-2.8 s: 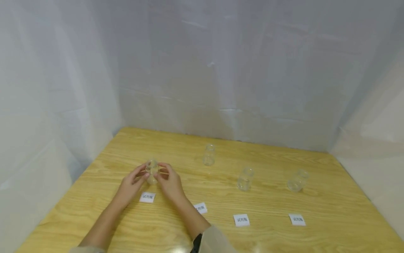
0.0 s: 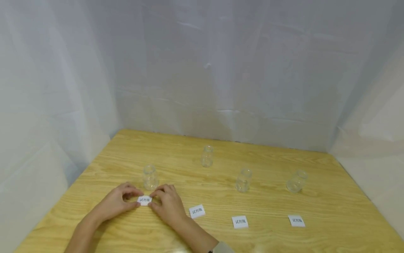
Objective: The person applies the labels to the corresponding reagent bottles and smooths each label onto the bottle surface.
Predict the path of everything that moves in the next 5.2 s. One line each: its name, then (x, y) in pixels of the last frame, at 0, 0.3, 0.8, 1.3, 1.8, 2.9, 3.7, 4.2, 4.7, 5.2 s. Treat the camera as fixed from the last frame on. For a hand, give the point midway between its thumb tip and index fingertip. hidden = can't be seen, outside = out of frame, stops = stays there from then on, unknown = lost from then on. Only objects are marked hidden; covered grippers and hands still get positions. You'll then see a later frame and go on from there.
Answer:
white printed adhesive label: (145, 201) (145, 200) (145, 201) (145, 200) (146, 199) (156, 195) (153, 194) (153, 194) (153, 197) (153, 197)
right hand: (146, 198) (146, 198) (146, 198) (146, 197) (148, 195) (157, 187) (148, 195) (150, 193) (152, 192) (154, 190)

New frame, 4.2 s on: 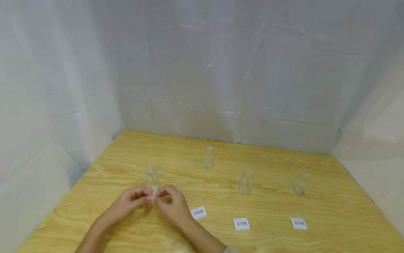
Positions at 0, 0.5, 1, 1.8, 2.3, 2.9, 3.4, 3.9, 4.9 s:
blank label backing paper: hidden hidden (150, 199) (147, 199) (143, 199) (134, 197) (129, 200) (126, 201) (123, 202)
left hand: (148, 196) (147, 194) (145, 193) (140, 193) (136, 193) (126, 190) (121, 194) (121, 193) (131, 183)

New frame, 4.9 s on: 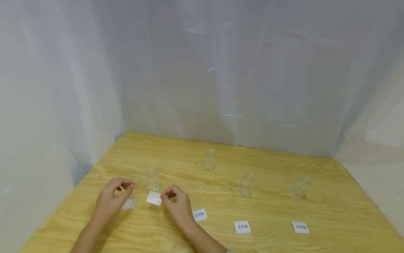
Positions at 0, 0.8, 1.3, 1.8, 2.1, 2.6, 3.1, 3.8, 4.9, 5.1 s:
white printed adhesive label: (154, 198) (160, 196) (160, 197) (159, 196) (161, 192) (160, 191) (155, 192) (153, 189) stops
left hand: (132, 184) (156, 197) (156, 197) (155, 197) (153, 192) (151, 189) (146, 189) (143, 187) stops
right hand: (158, 193) (158, 192) (156, 193) (157, 193) (163, 188) (162, 189) (158, 188) (156, 187) stops

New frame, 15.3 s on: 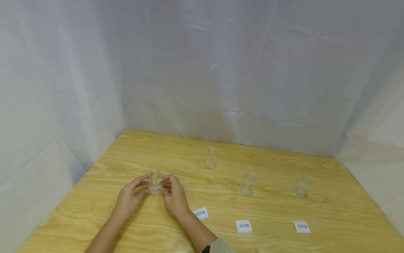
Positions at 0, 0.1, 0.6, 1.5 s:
left hand: (147, 182) (146, 182) (147, 180) (165, 165)
right hand: (158, 182) (158, 181) (159, 182) (197, 160)

